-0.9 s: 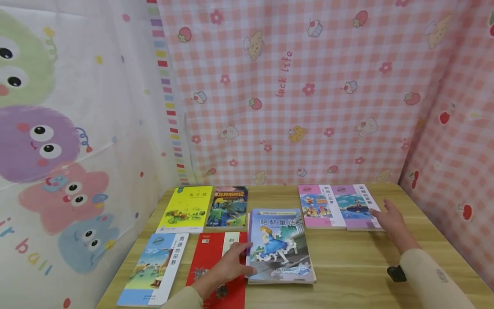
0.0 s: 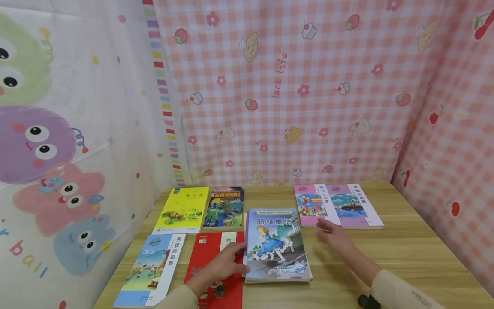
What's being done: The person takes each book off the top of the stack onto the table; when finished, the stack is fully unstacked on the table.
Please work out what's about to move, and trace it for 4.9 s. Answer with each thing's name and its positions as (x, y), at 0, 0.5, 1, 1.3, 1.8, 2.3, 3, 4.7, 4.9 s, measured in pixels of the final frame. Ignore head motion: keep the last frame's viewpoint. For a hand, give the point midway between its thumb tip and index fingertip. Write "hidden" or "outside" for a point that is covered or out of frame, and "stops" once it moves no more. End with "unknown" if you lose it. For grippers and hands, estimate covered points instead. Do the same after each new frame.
blue fairy tale book: (277, 243) (277, 243) (277, 243) (281, 242) (280, 242) (281, 241) (282, 242) hidden (347, 268)
right hand: (313, 222) (303, 241) (300, 243) (300, 242) (300, 241) stops

